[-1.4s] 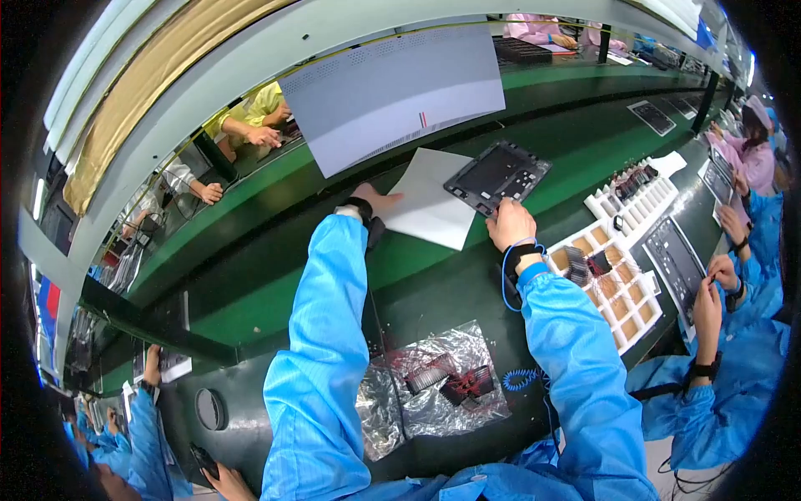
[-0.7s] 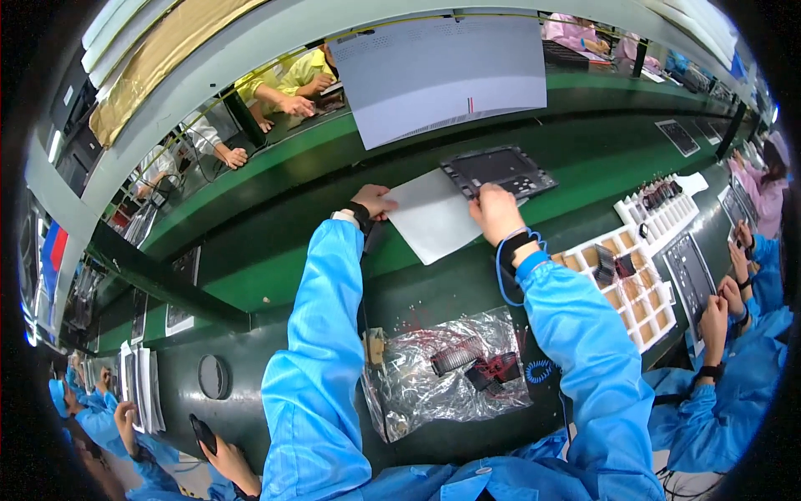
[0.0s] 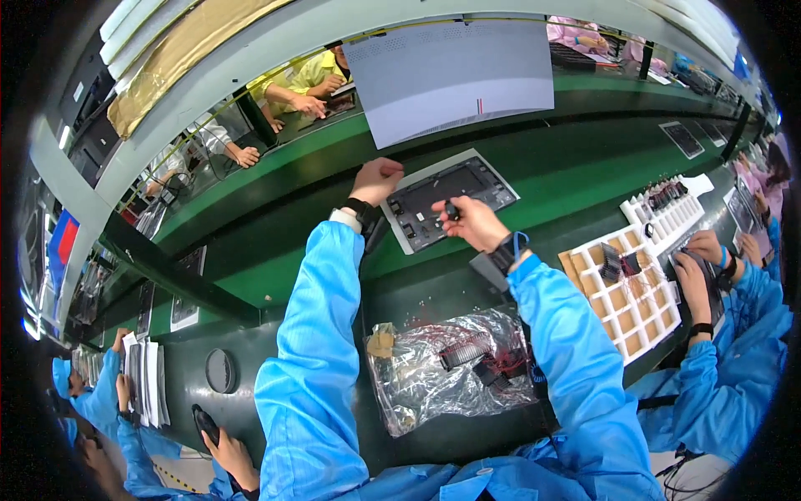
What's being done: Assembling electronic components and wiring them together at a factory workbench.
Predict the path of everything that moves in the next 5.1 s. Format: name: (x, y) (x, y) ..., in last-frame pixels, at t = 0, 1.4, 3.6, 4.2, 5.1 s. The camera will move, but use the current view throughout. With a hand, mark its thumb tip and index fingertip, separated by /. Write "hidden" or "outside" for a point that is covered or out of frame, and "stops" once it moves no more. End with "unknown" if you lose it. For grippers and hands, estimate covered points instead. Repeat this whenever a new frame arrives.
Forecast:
small black wired speaker: (451, 210) (432, 151) hidden hidden hidden
small black wired speaker: (452, 213) (509, 196) (493, 195) (507, 192) (493, 196)
left hand: (403, 172)/(399, 167) (434, 143)/(441, 153) (396, 188)/(378, 182) (357, 157)/(354, 163) (350, 271)/(351, 274)
right hand: (450, 199)/(437, 207) (515, 189)/(505, 194) (497, 188)/(488, 194) (513, 189)/(502, 189) (499, 194)/(491, 200)

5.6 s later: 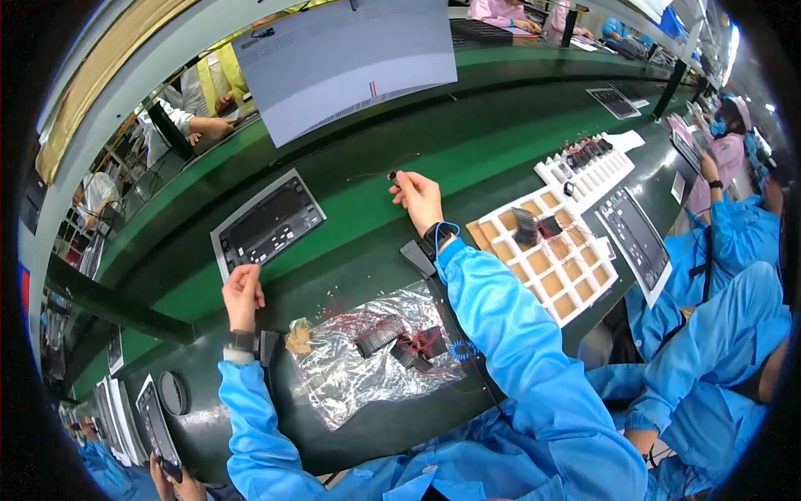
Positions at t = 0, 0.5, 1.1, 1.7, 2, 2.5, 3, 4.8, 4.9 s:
left hand: (255, 268)/(259, 271) outside/(164, 492) (305, 311)/(311, 313) (293, 263)/(302, 270) (303, 264)/(310, 272) (293, 262)/(300, 268) (292, 262)/(300, 267) (302, 261)/(310, 266) (302, 261)/(310, 266)

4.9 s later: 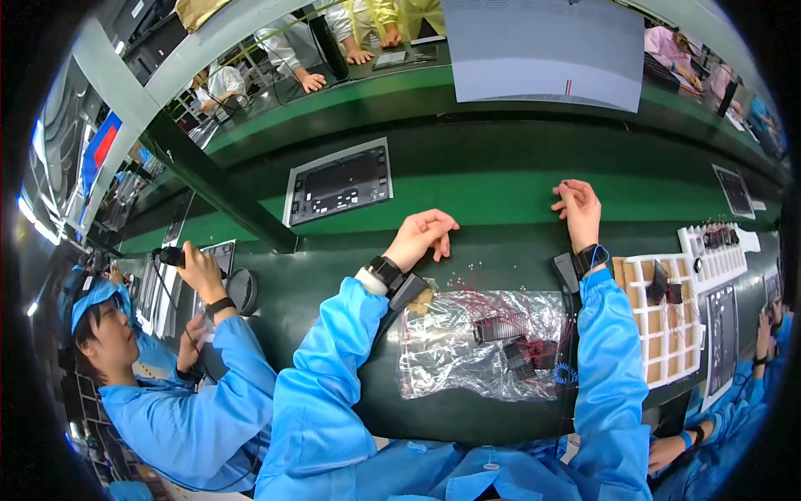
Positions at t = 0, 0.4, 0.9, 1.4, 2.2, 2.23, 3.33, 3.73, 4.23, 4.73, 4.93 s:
right hand: (563, 185)/(564, 182) (561, 185)/(562, 183) (554, 186)/(558, 183) (557, 186)/(560, 185) (551, 188)/(554, 186) (550, 187)/(554, 186) (554, 191)/(557, 187) (553, 189)/(557, 185) (551, 192)/(555, 188) (554, 189)/(558, 186) (548, 198)/(552, 195)

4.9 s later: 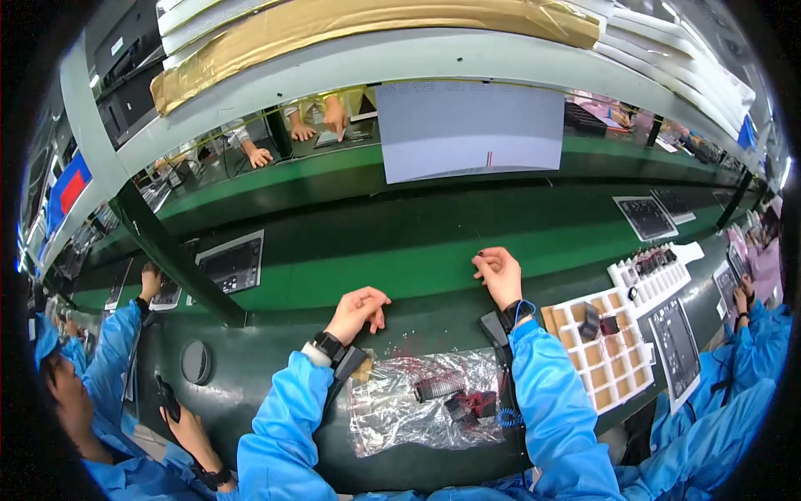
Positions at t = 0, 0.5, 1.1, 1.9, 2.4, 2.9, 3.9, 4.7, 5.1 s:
right hand: (476, 259)/(481, 255) (477, 251)/(482, 249) (474, 252)/(480, 248) (485, 248)/(483, 247) (481, 249)/(479, 246) (482, 245)/(478, 253) (487, 253)/(486, 241) (494, 242)/(487, 236) (491, 245)/(485, 237)

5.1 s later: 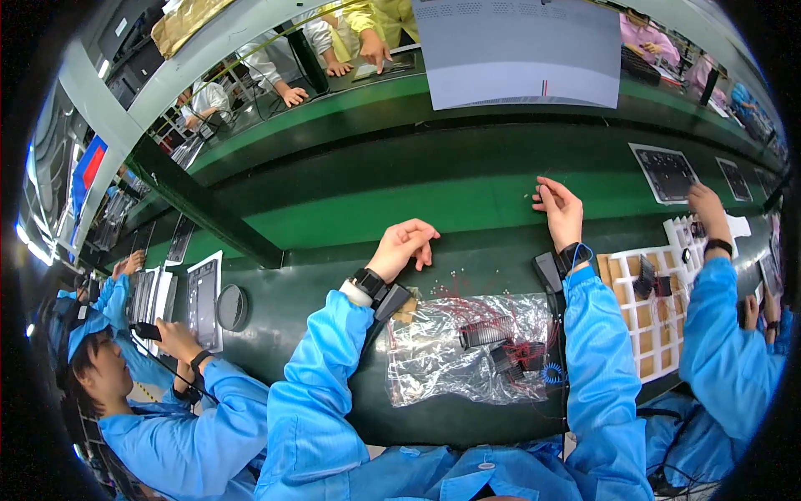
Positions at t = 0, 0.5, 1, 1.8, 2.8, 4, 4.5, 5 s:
black tablet housing: (727, 324) (727, 324) (727, 324) (727, 324) (727, 324) (727, 324) (727, 324) (547, 187)
white foam sheet: (721, 331) (721, 331) (721, 331) (721, 331) (721, 331) (721, 331) (721, 331) (538, 188)
small black wired speaker: (541, 188) (539, 189) (536, 189) (523, 194) (452, 237) (406, 177) (487, 177) (465, 192)
left hand: (430, 230)/(435, 237) (428, 229)/(434, 236) (426, 229)/(430, 237) (425, 229)/(429, 236) (454, 249)/(449, 233) (402, 168)/(404, 173) (488, 180)/(480, 184) (468, 196)/(458, 198)
right hand: (545, 186)/(539, 177) (540, 188)/(537, 180) (536, 188)/(534, 182) (520, 201)/(522, 189) (457, 241)/(458, 232) (505, 210)/(498, 208) (472, 216)/(463, 217) (565, 195)/(580, 188)

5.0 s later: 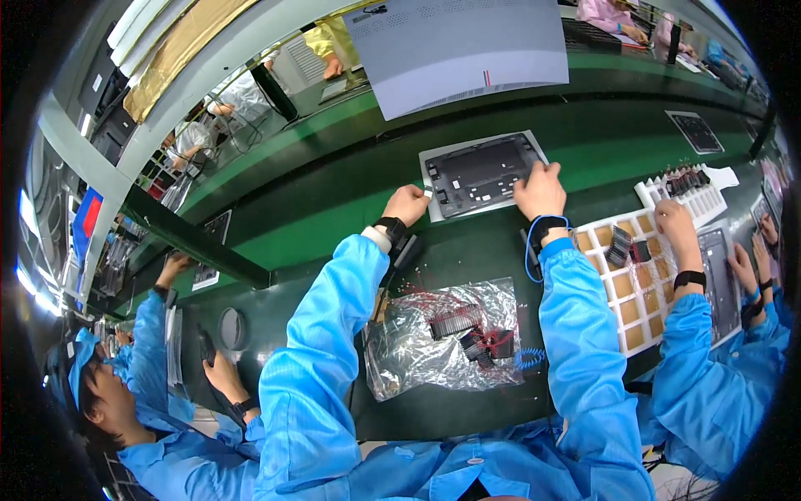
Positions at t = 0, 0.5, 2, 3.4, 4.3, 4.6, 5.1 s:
black tablet housing: (483, 174) (458, 176) (391, 192) stops
white foam sheet: (483, 177) (458, 177) (390, 193) stops
small black wired speaker: (427, 193) (397, 187) hidden hidden hidden hidden hidden
left hand: (430, 197)/(422, 200) (398, 188)/(397, 194) (483, 157)/(463, 156) (461, 159)/(441, 162) (428, 225)/(431, 210) (422, 226)/(422, 218) (416, 222)/(416, 214)
right hand: (522, 179)/(537, 169) (518, 190)/(530, 183) (536, 170)/(539, 165) (530, 172)/(532, 168) (513, 182)/(504, 166) (503, 197)/(491, 168) (499, 191)/(494, 166)

